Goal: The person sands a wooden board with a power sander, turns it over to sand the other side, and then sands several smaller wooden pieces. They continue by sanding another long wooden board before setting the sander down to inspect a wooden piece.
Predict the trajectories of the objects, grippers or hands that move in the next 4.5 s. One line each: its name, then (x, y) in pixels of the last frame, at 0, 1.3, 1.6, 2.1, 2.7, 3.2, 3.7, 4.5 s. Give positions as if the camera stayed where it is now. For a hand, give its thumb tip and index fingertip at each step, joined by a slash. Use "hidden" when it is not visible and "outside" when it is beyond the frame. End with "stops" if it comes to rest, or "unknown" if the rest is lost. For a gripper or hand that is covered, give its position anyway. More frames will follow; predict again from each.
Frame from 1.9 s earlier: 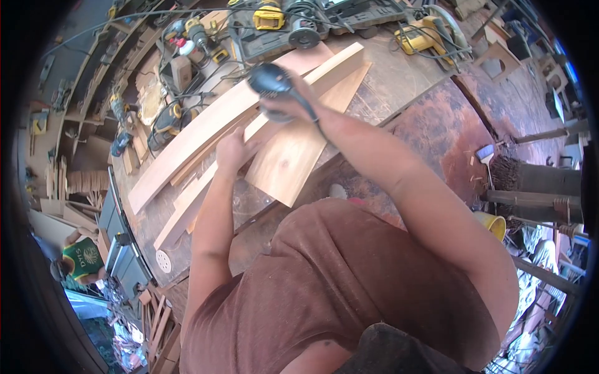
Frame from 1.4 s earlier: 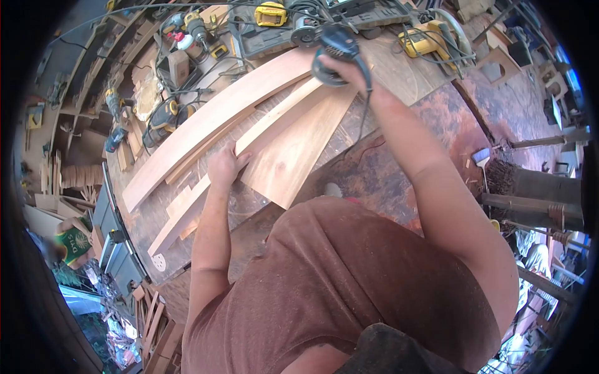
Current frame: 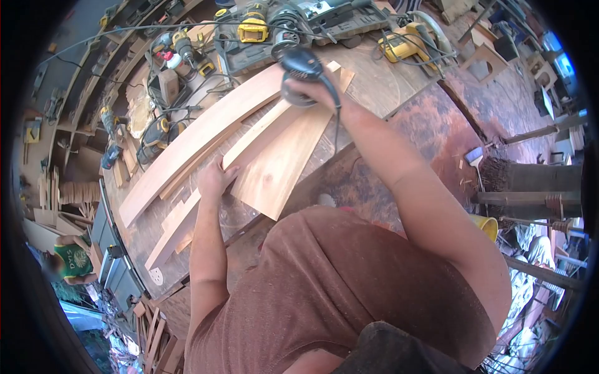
teal and black orbital sander: (301, 75) (286, 93) (246, 128) (185, 193) (143, 253) (133, 271) (139, 258) (180, 197)
long curved wooden board: (236, 154) (211, 184) (198, 203) (179, 231) (175, 239) (165, 243) (174, 236) (184, 221)
left hand: (237, 166)/(224, 161) (231, 172)/(218, 162) (204, 202)/(188, 193) (162, 253)/(142, 259) (162, 259)/(153, 262) stops
right hand: (289, 81)/(294, 60) (271, 104)/(272, 90) (235, 142)/(235, 128) (181, 205)/(176, 188) (145, 261)/(144, 255) (136, 279)/(135, 274) (142, 269)/(141, 262) (173, 208)/(173, 192)

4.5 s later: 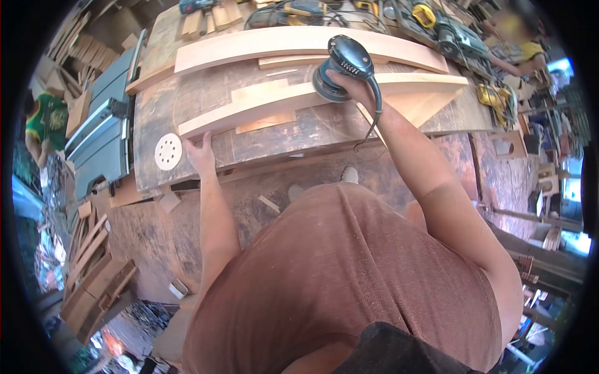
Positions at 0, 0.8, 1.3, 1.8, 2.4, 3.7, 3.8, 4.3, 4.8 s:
teal and black orbital sander: (343, 67) (428, 70) (450, 72) (427, 69) (367, 66) (202, 106) (228, 94) (396, 69) (456, 74)
long curved wooden board: (304, 95) (329, 87) (340, 85) (340, 85) (340, 85) (313, 94) (319, 91) (348, 88) (370, 83)
left hand: (210, 128)/(189, 129) (207, 121)/(180, 126) (269, 79)/(247, 66) (241, 49)/(239, 56) (218, 73)/(189, 71) (195, 143)/(180, 132) (189, 141)/(171, 128) (294, 85)/(291, 63) (326, 81)/(321, 66)
right hand: (327, 71)/(330, 59) (418, 61)/(420, 57) (443, 63)/(449, 57) (418, 65)/(419, 59) (354, 71)/(354, 62) (195, 118)/(192, 89) (222, 107)/(219, 79) (384, 72)/(393, 56) (449, 68)/(453, 63)

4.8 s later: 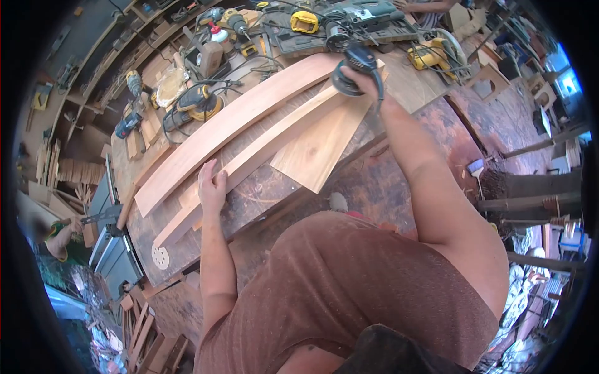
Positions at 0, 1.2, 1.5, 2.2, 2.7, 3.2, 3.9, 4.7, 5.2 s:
teal and black orbital sander: (356, 68) (431, 122) (437, 127) (441, 129) (435, 126) (427, 122) (360, 100) (313, 90) (203, 178)
long curved wooden board: (255, 152) (273, 140) (284, 130) (296, 135) (280, 141) (281, 128) (253, 157) (246, 161) (212, 191)
left hand: (223, 170)/(215, 158) (320, 117)/(303, 97) (285, 118)/(269, 119) (294, 154)/(276, 127) (278, 150)/(278, 140) (280, 127)/(271, 120) (369, 108)/(348, 72) (205, 206)/(181, 199) (177, 239)/(158, 239)
right hand: (341, 68)/(347, 57) (426, 119)/(431, 109) (434, 123)/(439, 116) (436, 126)/(445, 115) (432, 122)/(440, 112) (422, 117)/(429, 104) (349, 108)/(348, 88) (300, 97)/(300, 81) (197, 189)/(193, 174)

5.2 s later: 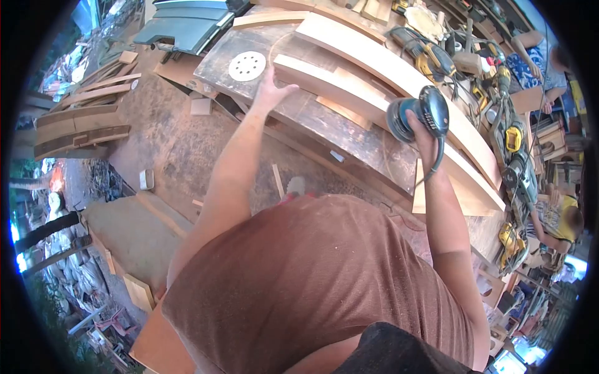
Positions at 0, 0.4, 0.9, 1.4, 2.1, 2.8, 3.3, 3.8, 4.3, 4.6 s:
teal and black orbital sander: (420, 115) (326, 59) (294, 43) (287, 46) (371, 79) (472, 164) (501, 198) (504, 203) (505, 205) (508, 217)
long curved wooden board: (379, 112) (392, 117) (394, 122) (394, 122) (403, 131) (390, 125) (397, 122) stops
left hand: (298, 85)/(278, 58) (294, 76)/(279, 58) (295, 78)/(285, 60) (294, 77)/(284, 61) (298, 78)/(284, 64) (293, 78)/(285, 64) (294, 207)/(293, 202) (304, 244)/(297, 239) (314, 254)/(300, 249) (315, 264)/(300, 259)
right hand: (407, 110)/(415, 99) (309, 61)/(314, 54) (279, 47)/(287, 37) (269, 52)/(281, 38) (352, 77)/(362, 69) (465, 153)/(474, 153) (500, 191)/(507, 191) (503, 200)/(511, 195) (505, 201)/(512, 197) (511, 208)/(513, 206)

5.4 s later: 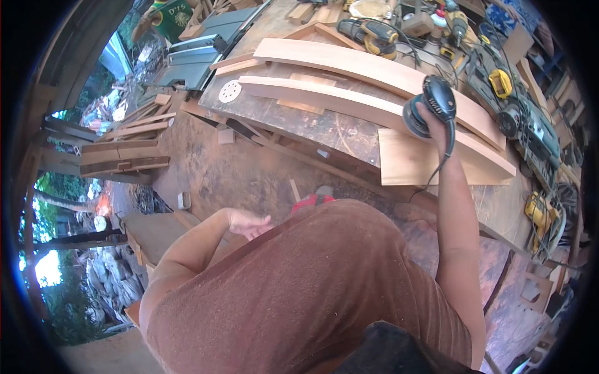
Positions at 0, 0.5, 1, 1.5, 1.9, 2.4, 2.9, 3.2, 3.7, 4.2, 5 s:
teal and black orbital sander: (431, 107) (300, 69) (235, 68) (265, 66) (371, 86) (494, 146) (507, 157) (453, 120) (341, 78) (257, 65) (338, 85)
long curved wooden board: (370, 108) (380, 116) (348, 101) (342, 101) (332, 92) (391, 116) (374, 114) (363, 114) stops
pair of short wooden strips: (234, 64) (234, 64) (234, 64) (234, 64) (234, 64) (234, 64) (234, 64) (234, 64) (234, 64) (234, 64) (224, 55)
left hand: (271, 212)/(274, 227) (231, 82)/(234, 81) (218, 83)/(244, 75) (244, 77)/(251, 79) (292, 75)/(291, 62) (368, 96)/(359, 95) (400, 102)/(400, 93) (433, 110)/(429, 89) (340, 64)/(334, 53) (249, 56)/(248, 51) (243, 72)/(245, 50)
right hand: (417, 104)/(425, 95) (287, 75)/(295, 64) (228, 75)/(234, 59) (253, 74)/(263, 57) (355, 89)/(379, 74) (488, 135)/(498, 134) (500, 146)/(505, 142) (440, 117)/(445, 109) (329, 84)/(334, 71) (251, 77)/(257, 64) (325, 86)/(344, 72)

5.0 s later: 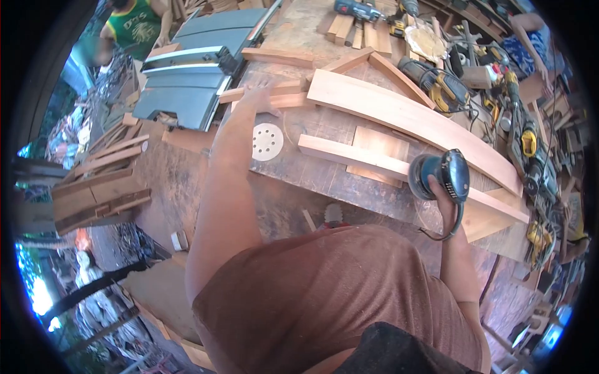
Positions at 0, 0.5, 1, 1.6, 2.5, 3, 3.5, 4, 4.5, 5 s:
teal and black orbital sander: (442, 176) (465, 187) (483, 197) (476, 193) (479, 197) (477, 195) (474, 192) (469, 190) stops
pair of short wooden strips: (270, 95) (281, 98) (328, 82) stops
short wooden piece: (347, 62) (347, 62) (347, 62) (332, 34) (255, 100) (259, 101) (266, 103) stops
short wooden piece: (278, 59) (278, 59) (278, 59) (278, 59) (278, 59) (279, 52) (247, 70) (247, 103) (252, 99) (257, 95)
short wooden piece: (279, 53) (279, 53) (279, 53) (279, 53) (279, 53) (279, 53) (279, 53) (279, 53) (282, 56) (273, 34)
left hand: (277, 111)/(275, 77) (270, 117)/(281, 92) (283, 82)/(278, 65) (318, 36)/(315, 29) (260, 116)/(252, 96) (309, 46)/(308, 42) (258, 67)/(256, 50) (264, 112)/(255, 83) (302, 66)/(292, 44) (286, 38)/(282, 24)

